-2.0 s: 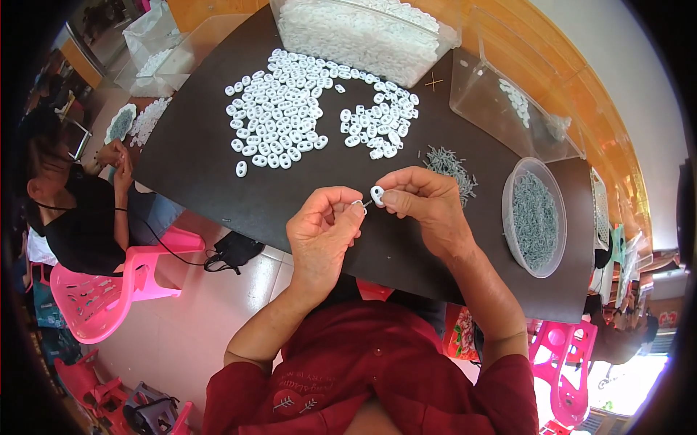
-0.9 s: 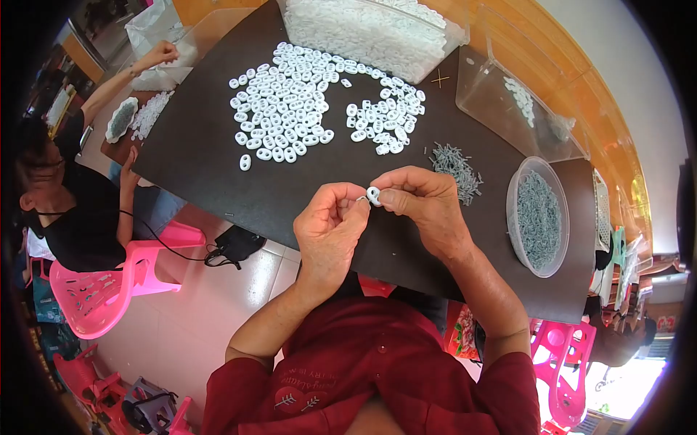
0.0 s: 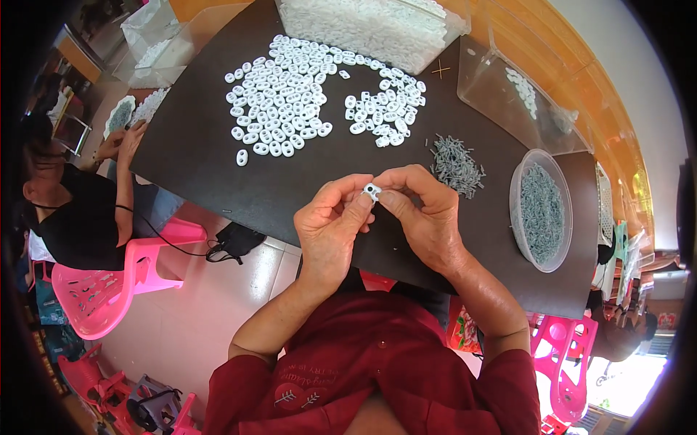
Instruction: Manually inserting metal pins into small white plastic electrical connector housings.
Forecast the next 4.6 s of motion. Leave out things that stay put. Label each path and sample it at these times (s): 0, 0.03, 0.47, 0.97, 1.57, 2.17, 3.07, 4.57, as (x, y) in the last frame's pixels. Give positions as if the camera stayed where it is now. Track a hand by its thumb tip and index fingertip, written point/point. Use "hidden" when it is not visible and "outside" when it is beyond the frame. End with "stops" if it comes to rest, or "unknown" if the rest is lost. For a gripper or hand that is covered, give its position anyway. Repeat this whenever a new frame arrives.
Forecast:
white oval connector housing: (371, 191) (373, 192) (377, 197) (374, 200) (368, 202) (365, 202) (364, 217) hidden
small white plastic insert: (368, 199) (369, 199) (375, 208) (373, 211) (370, 212) (366, 214) (365, 226) hidden
left hand: (367, 196)/(368, 179) (367, 196)/(369, 179) (366, 202)/(371, 185) (363, 206)/(367, 189) (360, 209)/(362, 191) (352, 207)/(356, 192) (348, 224)/(359, 204) (385, 132)/(400, 118)
right hand: (382, 195)/(380, 182) (382, 196)/(380, 182) (379, 214)/(379, 190) (375, 215)/(381, 190) (374, 214)/(379, 191) (367, 213)/(374, 192) (365, 225)/(370, 208) (524, 109)/(521, 98)

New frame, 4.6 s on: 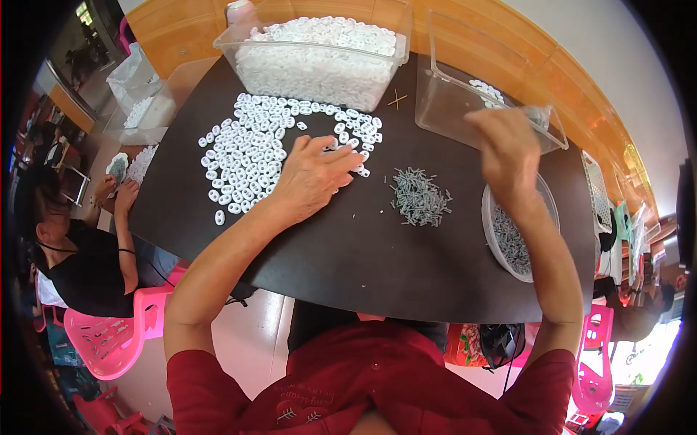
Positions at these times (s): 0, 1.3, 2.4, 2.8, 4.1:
small white plastic insert: hidden (355, 228) (335, 237) (338, 241) (340, 245)
left hand: (348, 175)/(360, 160) (354, 232)/(354, 222) (337, 237)/(338, 229) (339, 243)/(340, 235) (341, 245)/(345, 244)
right hand: (481, 127)/(475, 116) (362, 224)/(364, 217) (428, 212)/(436, 200) (396, 179)/(401, 178) (356, 249)/(357, 237)

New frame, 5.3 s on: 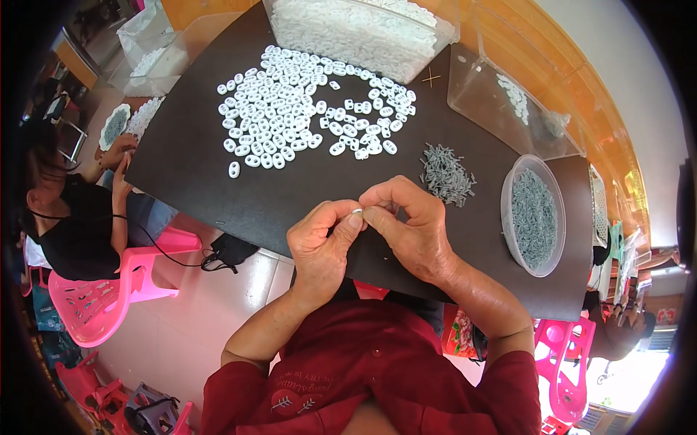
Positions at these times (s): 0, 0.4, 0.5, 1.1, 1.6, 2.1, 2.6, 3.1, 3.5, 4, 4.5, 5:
white oval connector housing: (390, 147) (390, 147) (390, 147) (378, 186) (368, 203) (362, 204) (358, 208) (364, 212) (366, 213) (361, 211) (371, 216) (368, 221)
small white plastic insert: (357, 211) (351, 207) (352, 205) (350, 203) (351, 209) (349, 209) (351, 213) (360, 218) (363, 219) (359, 219) (372, 225) (369, 232)
left hand: (359, 214)/(362, 212) (351, 211)/(356, 200) (350, 210)/(354, 200) (349, 207)/(352, 194) (352, 214)/(351, 201) (353, 216)/(351, 201) (357, 219)/(353, 194) (364, 224)/(362, 196) (365, 225)/(364, 196) (358, 221)/(357, 193) (359, 224)/(364, 198) (360, 229)/(362, 205)
right hand: (372, 210)/(370, 203) (399, 162)/(398, 159) (407, 145)/(407, 140) (386, 186)/(378, 173) (377, 202)/(368, 190) (373, 205)/(366, 194) (372, 208)/(364, 199) (378, 210)/(372, 202) (382, 211)/(375, 204) (367, 230)/(366, 204) (373, 229)/(379, 204) (364, 238)/(377, 211)

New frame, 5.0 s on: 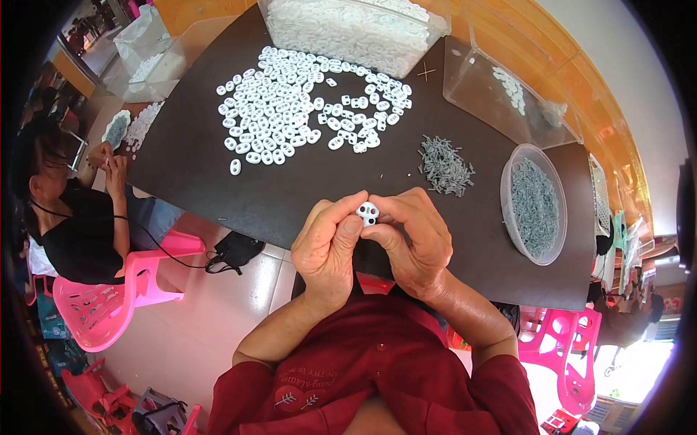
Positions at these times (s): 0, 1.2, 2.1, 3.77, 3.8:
white oval connector housing: (367, 210) (358, 222) (364, 217) (503, 103) (503, 103)
left hand: (359, 218)/(361, 195) (347, 230)/(352, 209) (352, 217)/(359, 203) (373, 182)/(371, 189) (375, 185)/(375, 191)
right hand: (364, 227)/(375, 199) (358, 228)/(366, 210) (368, 220)/(371, 208) (384, 191)/(380, 195) (385, 192)/(380, 197)

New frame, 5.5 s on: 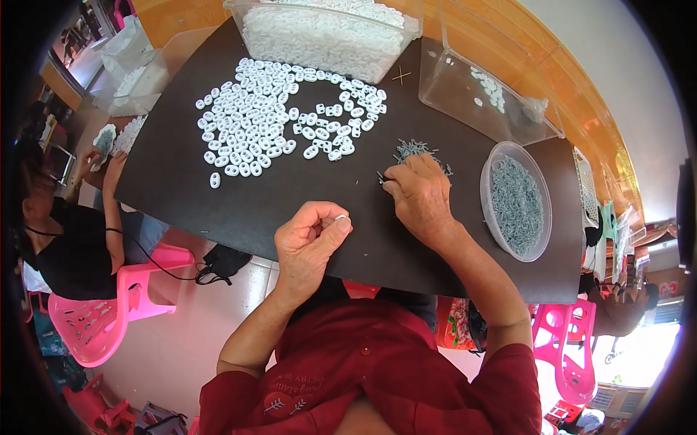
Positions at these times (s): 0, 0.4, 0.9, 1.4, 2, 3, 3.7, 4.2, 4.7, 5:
white oval connector housing: (310, 152) (310, 152) (310, 152) (310, 152) (310, 152) (310, 152) (310, 152) (330, 174) (354, 200) (362, 207)
small white plastic insert: hidden (342, 217) (348, 222) (353, 230) (348, 228) (338, 217) (331, 212) (321, 208) (332, 209) (342, 214)
thin gray metal pin: hidden hidden (365, 224) (362, 232) hidden hidden (341, 212) (331, 207) (342, 208) (352, 213)
right hand: (390, 182)/(393, 179) (391, 180)/(392, 183) (373, 228)/(374, 218) (369, 235)/(373, 223) (361, 230)/(365, 222) (354, 217)/(356, 217) (355, 199)/(349, 193) (324, 163)/(319, 163) (363, 202)/(351, 193) (366, 206)/(354, 198)

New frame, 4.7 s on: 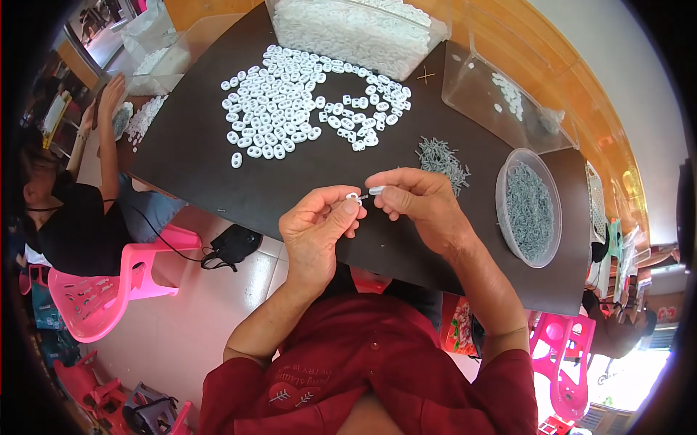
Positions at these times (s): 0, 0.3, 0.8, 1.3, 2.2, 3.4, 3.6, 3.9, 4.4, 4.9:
white oval connector housing: (377, 190) (384, 198) (380, 195) (372, 195) (369, 199) (370, 202) (366, 203) (366, 204) (362, 211) (364, 212)
small white plastic insert: (354, 198) (363, 204) (358, 203) (356, 203) (365, 208) (370, 212) (368, 213) (367, 214) (363, 220) (363, 222)
left hand: (352, 201)/(356, 193) (361, 205)/(363, 196) (360, 208)/(361, 196) (359, 206)/(360, 195) (364, 208)/(364, 185) (360, 208)/(363, 188) (356, 209)/(360, 190) (354, 213)/(358, 191) stops
right hand: (384, 193)/(373, 184) (387, 198)/(376, 189) (387, 194)/(381, 183) (382, 196)/(375, 186) (375, 214)/(375, 193) (372, 221)/(375, 195) (367, 222)/(371, 194) (368, 220)/(373, 192) (363, 220)/(370, 198) (365, 224)/(372, 200)

